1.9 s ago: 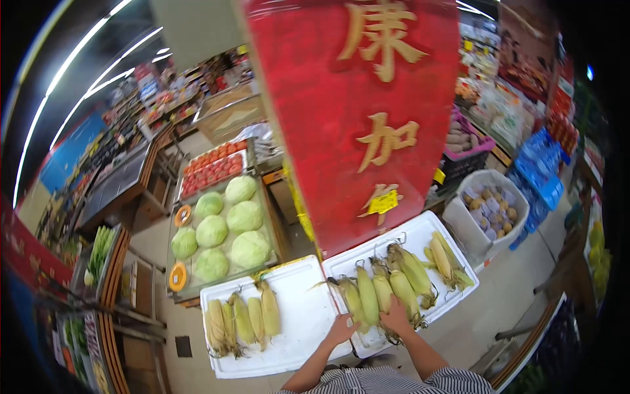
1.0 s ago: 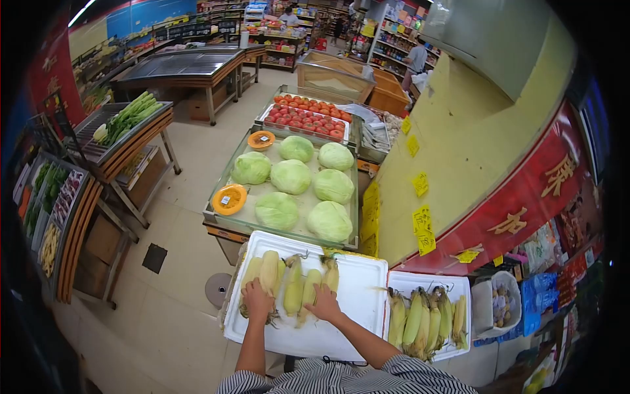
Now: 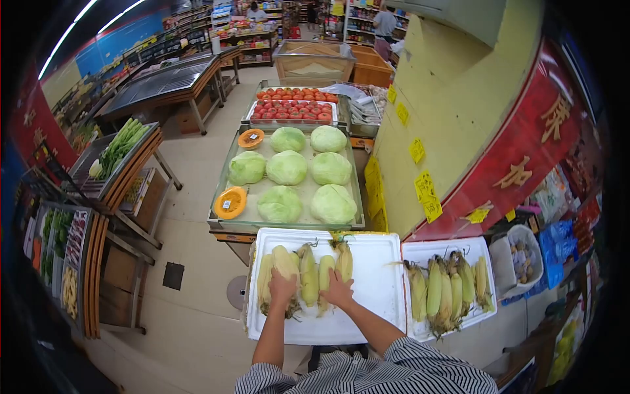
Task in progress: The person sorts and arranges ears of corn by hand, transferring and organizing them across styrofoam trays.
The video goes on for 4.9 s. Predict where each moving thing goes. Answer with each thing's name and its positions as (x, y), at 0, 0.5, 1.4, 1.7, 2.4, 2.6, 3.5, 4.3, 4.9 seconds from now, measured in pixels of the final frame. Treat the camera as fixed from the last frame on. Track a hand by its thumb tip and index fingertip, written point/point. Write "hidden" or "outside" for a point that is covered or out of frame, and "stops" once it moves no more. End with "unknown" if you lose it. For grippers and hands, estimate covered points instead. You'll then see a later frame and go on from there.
pale yellow ear of corn: (283, 266) (301, 275) (304, 285) (313, 288) (433, 285) (435, 279) (425, 279) (429, 285) (429, 285)
green ear of corn: (308, 277) (313, 278) (316, 283) (330, 288) (444, 290) (444, 290) (438, 287) stops
trimmed yellow-green ear of corn: (326, 277) (328, 277) (334, 286) (349, 292) (478, 280) (477, 279) (463, 280) hidden hidden
tapered yellowish ear of corn: (344, 261) (344, 261) (344, 261) (344, 261) (344, 261) (344, 261) (344, 261) (344, 261) (331, 266)
left hand: (296, 275)/(275, 268) (309, 292)/(292, 281) (307, 297)/(296, 287) (311, 295)/(313, 289) (431, 296)/(415, 283) (435, 290)/(415, 277) (426, 291)/(409, 278) (310, 281)/(292, 269) (283, 290)/(260, 274)
right hand: (320, 294)/(332, 269) (324, 296)/(333, 274) (330, 291)/(341, 275) (344, 296)/(344, 284) (473, 282)/(473, 274) (470, 285)/(472, 275) (453, 280)/(459, 265) (445, 273)/(455, 263) (322, 290)/(328, 268)

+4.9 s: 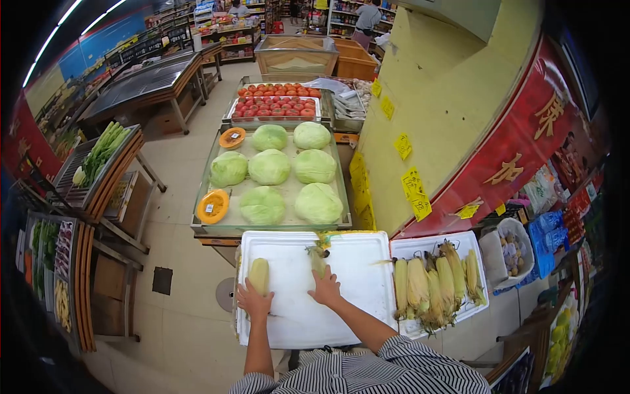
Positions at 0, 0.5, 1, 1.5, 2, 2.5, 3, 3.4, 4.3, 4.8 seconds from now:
pale yellow ear of corn: (259, 281) (258, 281) (271, 280) (318, 289) (418, 273) (414, 270) (429, 272) stops
green ear of corn: (429, 285) (429, 285) (429, 285) (429, 285) (429, 285) (434, 267) hidden hidden hidden hidden
tapered yellowish ear of corn: (319, 268) (335, 287) (408, 293) (457, 269) (449, 270) (447, 277) (447, 277) hidden hidden hidden
left hand: (271, 295)/(247, 280) (269, 299)/(248, 292) (280, 293)/(262, 282) (323, 302)/(318, 295) (424, 279)/(418, 273) (424, 283)/(409, 267) (434, 292)/(424, 271) (339, 280)/(317, 266) (269, 306)/(252, 291) (287, 309)/(271, 295)
right hand: (310, 293)/(316, 270) (329, 295)/(341, 272) (403, 300)/(420, 285) (454, 283)/(466, 267) (450, 285)/(463, 268) (437, 278)/(446, 262) (438, 279)/(440, 270) (436, 279)/(448, 264) (341, 272)/(354, 257) (340, 292)/(350, 274)

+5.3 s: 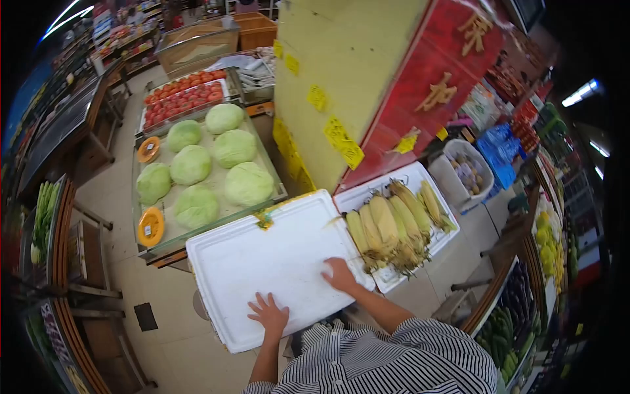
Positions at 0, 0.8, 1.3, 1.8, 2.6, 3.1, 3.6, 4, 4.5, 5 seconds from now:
pale yellow ear of corn: (384, 223) (384, 223) (377, 217) (356, 237) (246, 292) (246, 292) (248, 294) (249, 300) stops
tapered yellowish ear of corn: hidden (417, 205) (417, 206) (420, 212) (366, 216) (257, 272) (262, 275) stops
left hand: (287, 310)/(269, 295) (360, 246)/(347, 237) (387, 227)/(369, 214) (361, 244)/(356, 240) (256, 302)/(236, 293) (257, 302)/(235, 295) (266, 309)/(245, 300) (317, 274)/(300, 262) (394, 233)/(391, 217) (392, 239)/(387, 225)
right hand: (322, 275)/(325, 261) (419, 239)/(428, 225) (424, 228)/(429, 221) (437, 220)/(429, 218) (362, 250)/(357, 235) (267, 297)/(270, 284) (328, 247)/(329, 240) (411, 233)/(415, 223) (418, 241)/(419, 232) (407, 224)/(406, 215)

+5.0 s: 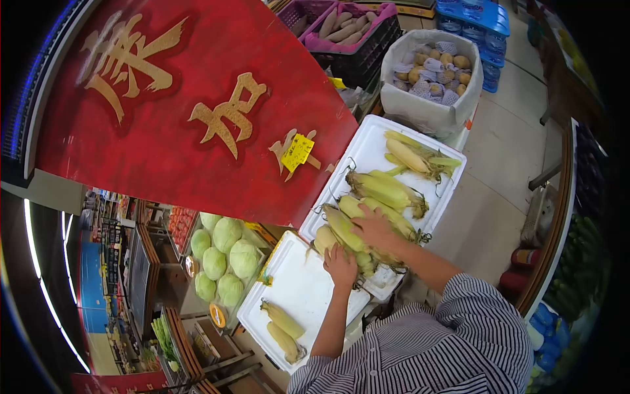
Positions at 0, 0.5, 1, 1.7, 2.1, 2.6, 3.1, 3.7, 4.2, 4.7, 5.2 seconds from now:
pale yellow ear of corn: (327, 243) (327, 243) (327, 243) (327, 243) (327, 243) (327, 243) (327, 243) (331, 243) (309, 283) (274, 331) (272, 323)
green ear of corn: (345, 230) (345, 227) (321, 260) (258, 336) (264, 333) (266, 332) (269, 338) stops
trimmed yellow-green ear of corn: (358, 214) (378, 220) (353, 255) (293, 308) (294, 312) stops
trimmed yellow-green ear of corn: hidden hidden hidden hidden hidden hidden (363, 233) (368, 231) (372, 249) (302, 285) (302, 300)
left hand: (352, 254)/(339, 243) (364, 234)/(334, 222) (311, 281)/(308, 258) (266, 344)/(254, 344) (272, 342)/(258, 340) (276, 342)/(263, 340) (311, 301)/(295, 297) (350, 255)/(331, 253) (308, 304)/(320, 294) (278, 335)/(272, 331) (277, 328)/(268, 326)
right hand: (355, 233)/(354, 220) (388, 223)/(386, 211) (370, 265)/(357, 247) (295, 315)/(298, 296) (300, 318)/(297, 301) (326, 240)/(329, 227) (369, 241)/(373, 217) (372, 243)/(374, 222) (379, 257)/(384, 244) (306, 303)/(307, 278) (301, 308)/(306, 293)

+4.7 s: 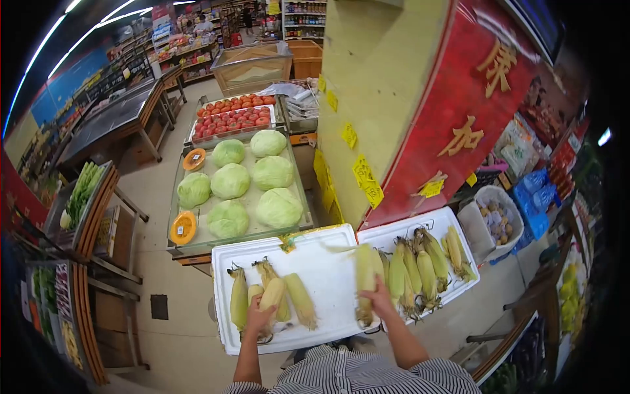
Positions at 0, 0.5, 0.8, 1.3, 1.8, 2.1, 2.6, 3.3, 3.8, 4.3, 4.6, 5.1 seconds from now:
pale yellow ear of corn: (271, 298) (271, 290) (283, 287) (327, 288) (342, 292) stops
trimmed yellow-green ear of corn: (366, 277) (315, 289) stops
large green ear of corn: (435, 255) (435, 255) (435, 255) (435, 255) (435, 255) (435, 255) (434, 253) (463, 318) (456, 288) (315, 276) (281, 284) (286, 281)
green ear of corn: (397, 274) (397, 274) (397, 274) (397, 274) (397, 274) (397, 274) (397, 274) (395, 274) (359, 272) (243, 291) (245, 288) (260, 288)
left hand: (277, 307)/(264, 297) (277, 299)/(262, 288) (288, 299)/(274, 284) (336, 301)/(332, 283) (354, 306)/(350, 289) (346, 310)/(342, 292) (403, 297)/(394, 276) (409, 278)/(400, 258) (368, 278)/(362, 253) (257, 307)/(245, 287) (259, 305)/(248, 287) (273, 304)/(265, 286)
right hand: (361, 293)/(370, 274) (310, 295)/(321, 285) (314, 298)/(325, 285) (344, 311)/(346, 308) (429, 278)/(431, 276) (431, 275)/(444, 264) (437, 268)/(447, 256) (470, 327)/(465, 321) (463, 305)/(452, 290) (315, 289)/(314, 277) (276, 295)/(280, 288) (279, 297)/(295, 277)

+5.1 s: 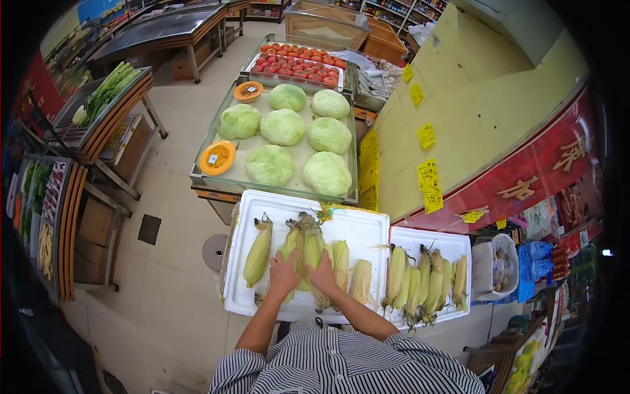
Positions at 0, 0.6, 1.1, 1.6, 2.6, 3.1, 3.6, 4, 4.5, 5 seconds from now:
green ear of corn: (289, 251) (294, 257) (292, 254) (292, 253) (290, 257) (287, 266) stops
yellowish ear of corn: (395, 274) (395, 274) (395, 274) (395, 274) (395, 274) (395, 274) (395, 274) (397, 268) (388, 275) (311, 259)
short green ear of corn: (412, 290) (412, 290) (412, 290) (412, 290) (412, 290) (412, 290) (412, 290) (413, 285) (415, 285) (423, 278)
left hand: (298, 272)/(296, 251) (302, 274)/(299, 253) (296, 273)/(296, 258) (292, 268)/(295, 255) (291, 284)/(289, 265) (298, 282)/(291, 263) (394, 292)/(392, 276) (406, 292)/(394, 272) (389, 284)/(384, 285) (309, 287)/(305, 278)
right hand: (305, 266)/(326, 250) (306, 266)/(323, 251) (305, 270)/(322, 248) (304, 281)/(321, 251) (321, 254)/(329, 245) (414, 281)/(434, 273) (408, 292)/(423, 281) (412, 304)/(424, 292) (416, 299)/(425, 288) (422, 293)/(422, 285)

